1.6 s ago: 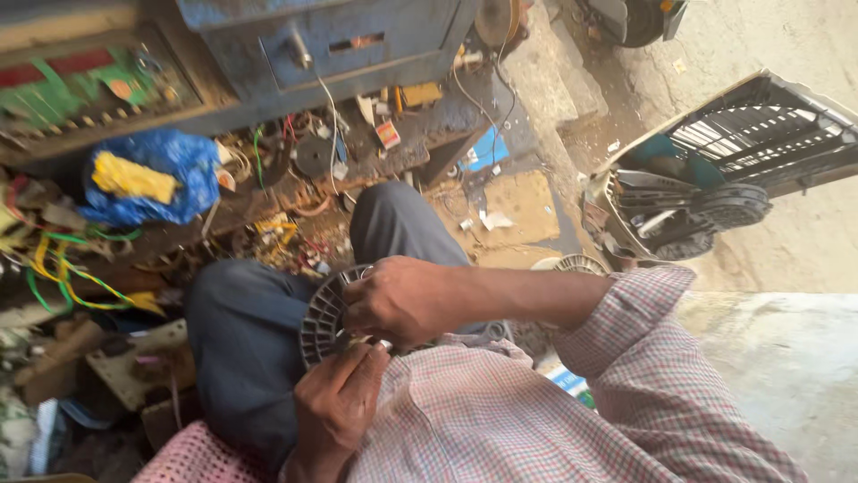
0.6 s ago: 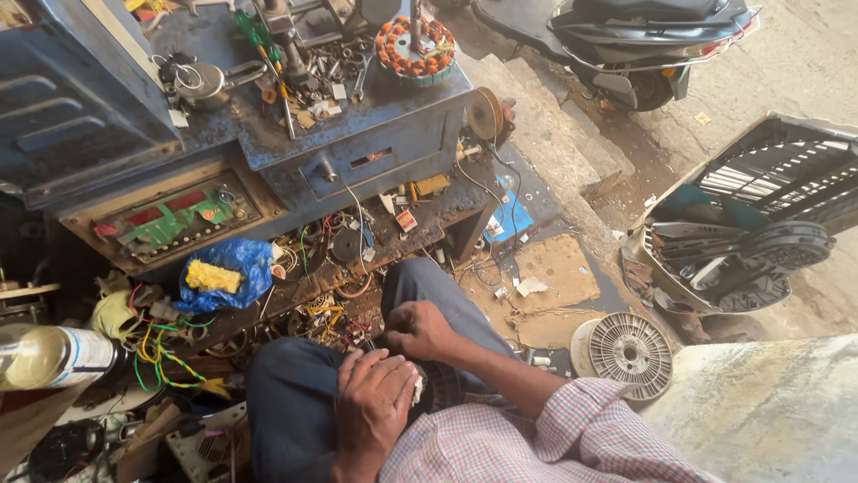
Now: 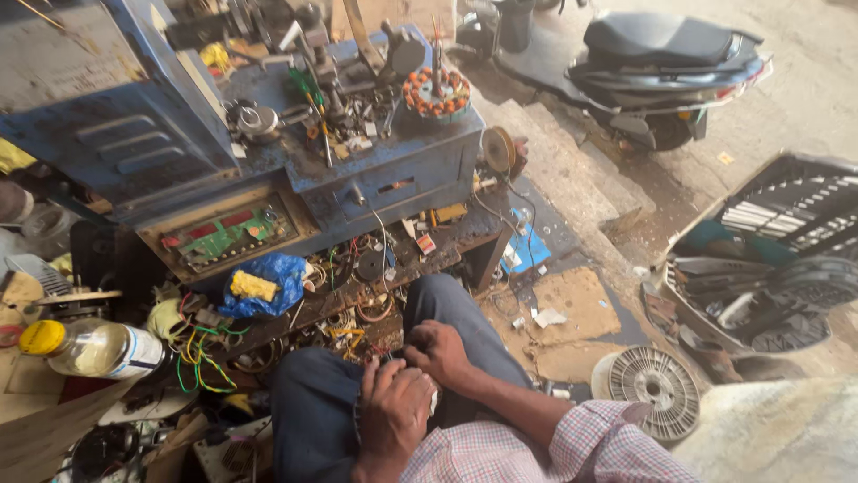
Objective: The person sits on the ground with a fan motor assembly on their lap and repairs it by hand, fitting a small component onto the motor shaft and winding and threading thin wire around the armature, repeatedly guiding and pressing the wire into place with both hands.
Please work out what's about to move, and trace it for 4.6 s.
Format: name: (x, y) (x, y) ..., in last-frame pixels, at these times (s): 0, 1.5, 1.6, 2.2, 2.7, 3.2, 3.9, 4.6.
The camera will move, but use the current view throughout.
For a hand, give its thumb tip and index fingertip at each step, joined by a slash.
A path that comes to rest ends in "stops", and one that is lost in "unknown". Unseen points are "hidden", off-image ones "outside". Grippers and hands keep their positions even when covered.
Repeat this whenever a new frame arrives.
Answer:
fan motor armature with metal shaft: (430, 398) (399, 392) (399, 392) (399, 392) (403, 395) (405, 397) (405, 398) (412, 401)
left hand: (431, 392)/(427, 380) (409, 426)/(403, 418) (388, 390)/(383, 391) (427, 436)/(418, 422) (406, 365)/(401, 360) (414, 354)/(401, 355) (419, 360)/(407, 355) (418, 360)/(397, 366)
right hand: (400, 348)/(404, 341) (412, 369)/(405, 369) (422, 337)/(419, 335) (435, 387)/(430, 382) (444, 425)/(442, 423) (442, 345)/(441, 341) (436, 355)/(434, 358) (431, 304)/(426, 302)

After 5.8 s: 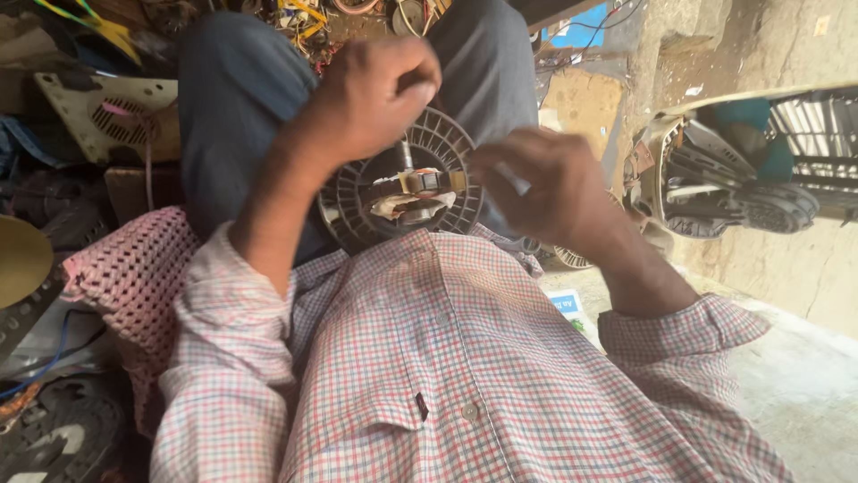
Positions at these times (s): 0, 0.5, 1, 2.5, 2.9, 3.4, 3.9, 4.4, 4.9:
thin copper winding wire: hidden hidden hidden hidden hidden hidden hidden (449, 174) (427, 199)
left hand: (442, 90)/(437, 85) (429, 179)/(436, 171) (440, 150)/(417, 141) (458, 145)/(439, 125) (401, 211)/(392, 212) (412, 206)/(416, 192) (437, 141)/(428, 130) (467, 213)/(474, 197) (414, 232)/(402, 225)
right hand: (480, 170)/(478, 165) (486, 310)/(474, 302) (474, 99)/(477, 90) (479, 141)/(480, 132) (434, 121)/(430, 112) (441, 223)/(433, 213) (456, 231)/(458, 225) (471, 166)/(469, 156) (487, 32)/(512, 31)

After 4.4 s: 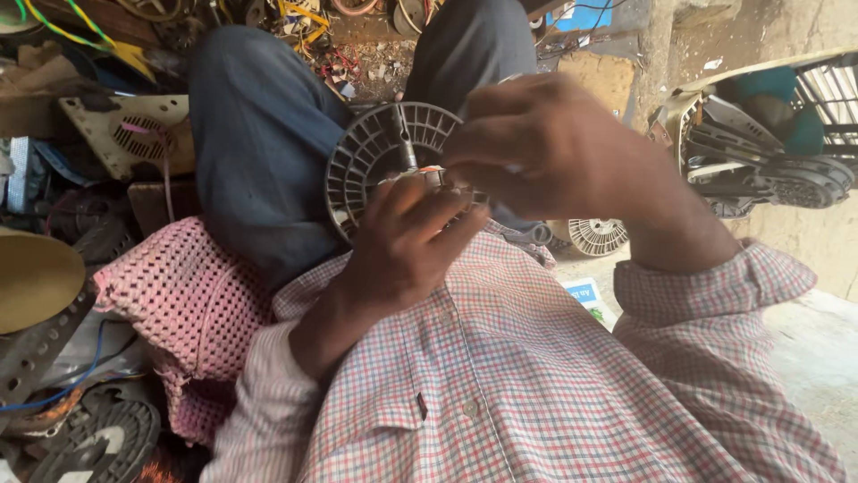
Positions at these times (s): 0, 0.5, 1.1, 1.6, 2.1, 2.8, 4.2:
thin copper winding wire: (446, 174) (427, 200) (455, 116) (415, 198) (419, 198) (422, 163) (414, 129)
left hand: (467, 211)/(473, 195) (418, 232)/(406, 226) (402, 210)/(390, 180) (405, 204)/(397, 191) (406, 202)/(404, 186) (418, 191)/(407, 172) (406, 195)/(394, 195)
right hand: (467, 165)/(463, 156) (473, 32)/(498, 28) (466, 110)/(460, 75) (428, 208)/(425, 185) (428, 196)/(423, 173) (425, 164)/(418, 163) (419, 90)/(431, 73)

